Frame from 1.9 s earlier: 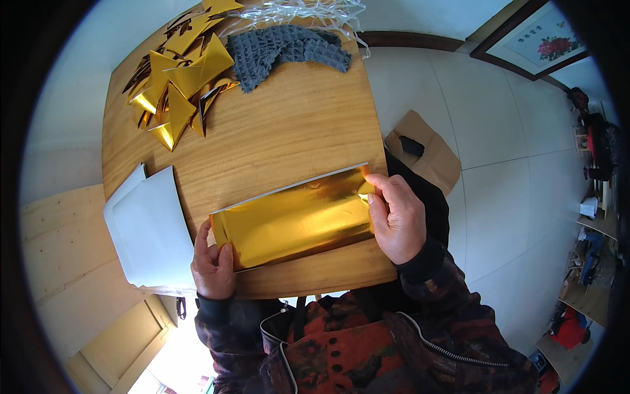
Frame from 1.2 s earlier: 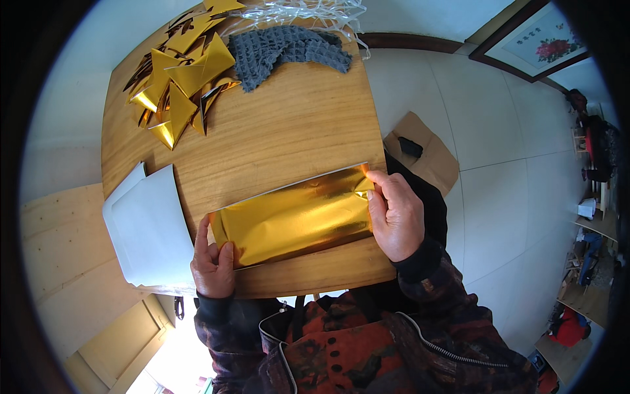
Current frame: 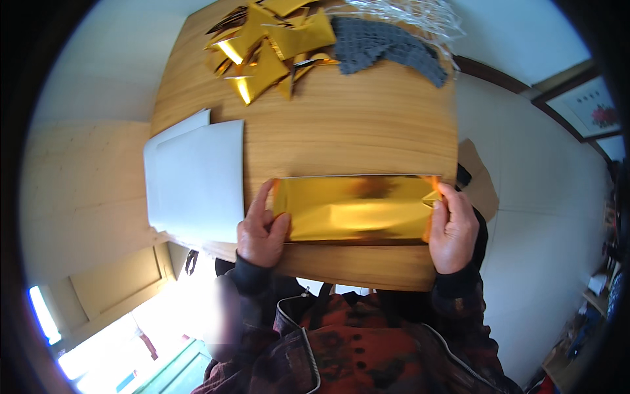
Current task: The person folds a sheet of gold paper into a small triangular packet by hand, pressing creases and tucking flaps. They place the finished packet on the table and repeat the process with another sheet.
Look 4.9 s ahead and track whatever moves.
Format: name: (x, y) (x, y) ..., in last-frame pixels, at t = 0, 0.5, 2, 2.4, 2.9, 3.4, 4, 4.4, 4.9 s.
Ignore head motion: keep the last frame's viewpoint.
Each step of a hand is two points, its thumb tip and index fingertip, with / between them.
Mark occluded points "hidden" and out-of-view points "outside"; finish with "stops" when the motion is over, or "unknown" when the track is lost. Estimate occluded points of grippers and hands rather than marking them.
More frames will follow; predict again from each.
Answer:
gold foil paper sheet: (356, 209) (358, 209) (354, 203) (352, 201) (353, 201) (353, 198) (357, 187) (365, 189) (356, 185)
left hand: (283, 218)/(267, 183) (288, 217)/(281, 187) (276, 208)/(276, 186) (278, 206)/(279, 184) (277, 203)/(277, 182) (279, 203)/(281, 183) (284, 188)/(285, 170) (324, 195)/(326, 174) (393, 256)/(383, 208)
right hand: (442, 202)/(441, 184) (444, 202)/(443, 184) (431, 202)/(437, 185) (430, 200)/(437, 179) (430, 200)/(438, 178) (431, 199)/(438, 179) (411, 204)/(436, 169) (409, 206)/(438, 165) (410, 206)/(440, 162)

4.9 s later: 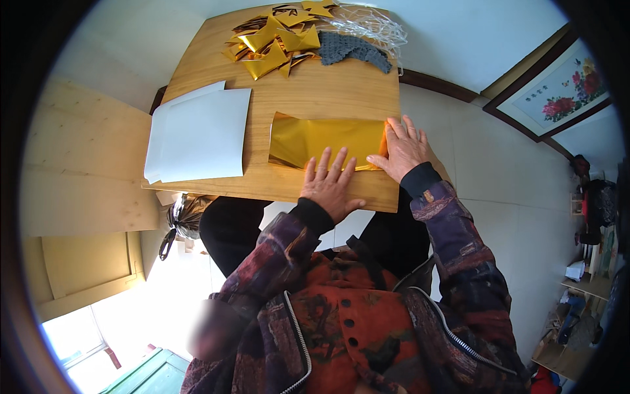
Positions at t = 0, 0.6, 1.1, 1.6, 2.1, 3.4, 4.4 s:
gold foil paper sheet: (329, 142) (327, 143) (333, 145) (338, 140) (328, 145) (319, 174) (320, 172)
left hand: (362, 202)/(350, 158) (353, 182)/(330, 144) (320, 170)/(296, 141) (300, 174)/(282, 145) (305, 173)/(281, 144) (323, 203)/(314, 162) (325, 206)/(314, 168)
right hand: (371, 159)/(392, 126) (375, 159)/(390, 127) (374, 162)/(393, 128) (280, 170)/(295, 133) (331, 173)/(358, 137) (394, 184)/(399, 166) (352, 224)/(361, 187)

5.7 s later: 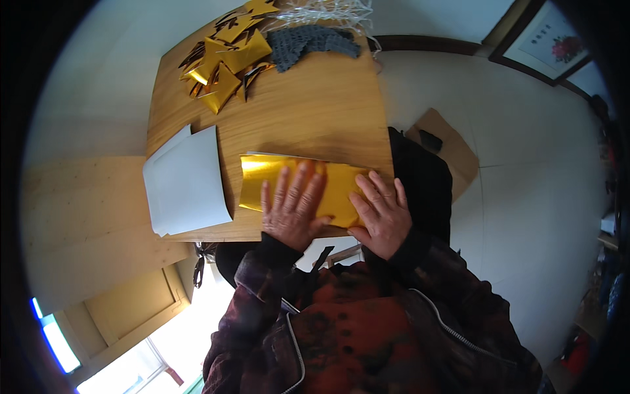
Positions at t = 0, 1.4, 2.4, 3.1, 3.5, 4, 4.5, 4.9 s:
gold foil paper sheet: (310, 189) (308, 168) (308, 168) (315, 174) (310, 174) (306, 178) (305, 177) (301, 176)
left hand: (327, 217)/(309, 174) (350, 220)/(349, 179) (329, 195)/(332, 181) (330, 198)/(318, 158) (351, 228)/(343, 183) (336, 226)/(350, 206) (329, 221)/(335, 211) (317, 201)/(312, 202)
right hand: (353, 230)/(355, 195) (364, 189)/(359, 160) (355, 206)/(353, 175) (349, 210)/(349, 176) (370, 193)/(371, 162) (379, 207)/(374, 185) (380, 206)/(381, 199) (380, 205)/(386, 205)

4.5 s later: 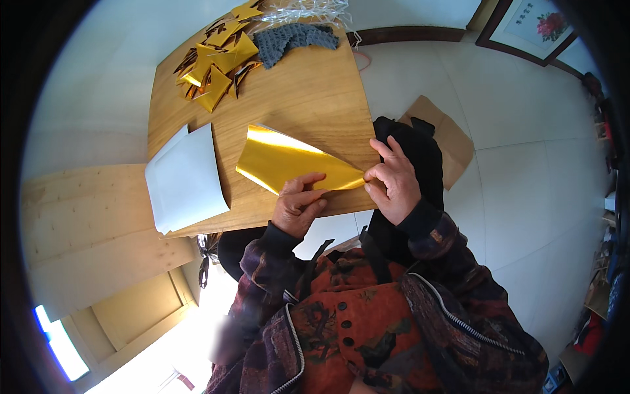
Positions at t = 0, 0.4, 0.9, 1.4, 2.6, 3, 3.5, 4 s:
left hand: (322, 204)/(327, 194) (309, 185)/(305, 187) (309, 179)/(304, 184) (310, 180)/(304, 185) (309, 177)/(302, 182) (310, 175)/(304, 175) (333, 222)/(316, 185) (310, 208)/(313, 186)
right hand: (371, 186)/(370, 178) (370, 184)/(376, 183) (370, 180)/(378, 179) (368, 179)/(378, 178) (326, 231)/(323, 188) (335, 229)/(323, 188) (344, 214)/(320, 186) (375, 205)/(363, 169)

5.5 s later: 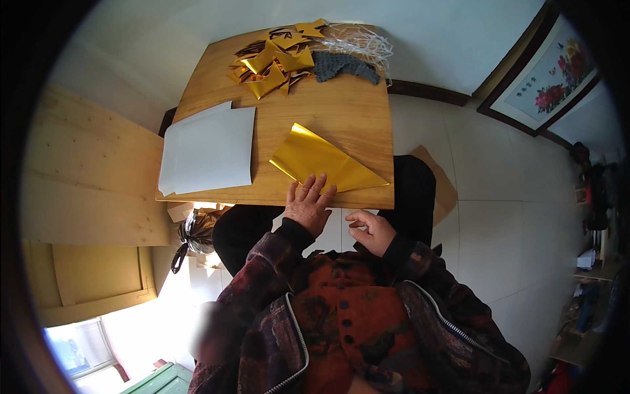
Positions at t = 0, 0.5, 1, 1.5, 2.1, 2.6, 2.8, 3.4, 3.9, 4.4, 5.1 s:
gold foil paper sheet: (320, 163) (338, 196) (335, 184) (335, 181) (337, 166) (338, 171) (336, 169) (340, 171) (337, 168) (335, 168) (332, 162)
left hand: (327, 214)/(333, 188) (335, 224)/(340, 206) (313, 178)/(317, 161) (312, 179)/(313, 162) (319, 170)/(319, 155) (331, 206)/(334, 170) (329, 215)/(339, 174) (340, 212)/(339, 167) (335, 197)/(343, 172) (342, 215)/(354, 187) (339, 193)/(343, 189)
right hand: (349, 233)/(347, 221) (361, 213)/(359, 209) (328, 155)/(328, 156) (357, 222)/(347, 201) (377, 184)/(366, 174) (372, 214)/(358, 198) (371, 216)/(355, 200) (373, 214)/(361, 193) (369, 217)/(358, 192) (369, 214)/(357, 192) (371, 209)/(365, 184)

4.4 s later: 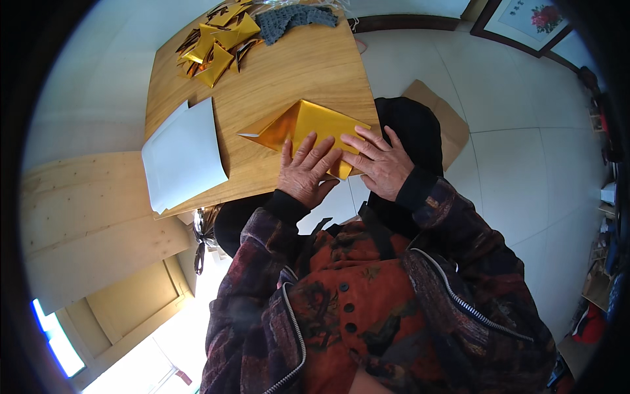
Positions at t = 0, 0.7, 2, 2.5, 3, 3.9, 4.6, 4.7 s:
gold foil paper sheet: (313, 133) (306, 129) (303, 123) stops
left hand: (335, 182)/(339, 150) (324, 160)/(327, 156) (320, 124)/(312, 127) (318, 126)/(309, 130) (315, 126)/(307, 128) (316, 123)/(308, 126) (324, 178)/(311, 143) (324, 180)/(311, 144)
right hand: (365, 175)/(344, 154) (364, 171)/(350, 144) (359, 129)/(373, 130) (359, 129)/(372, 127) (317, 188)/(319, 135) (322, 187)/(323, 137) (326, 173)/(318, 144) (327, 172)/(319, 143)

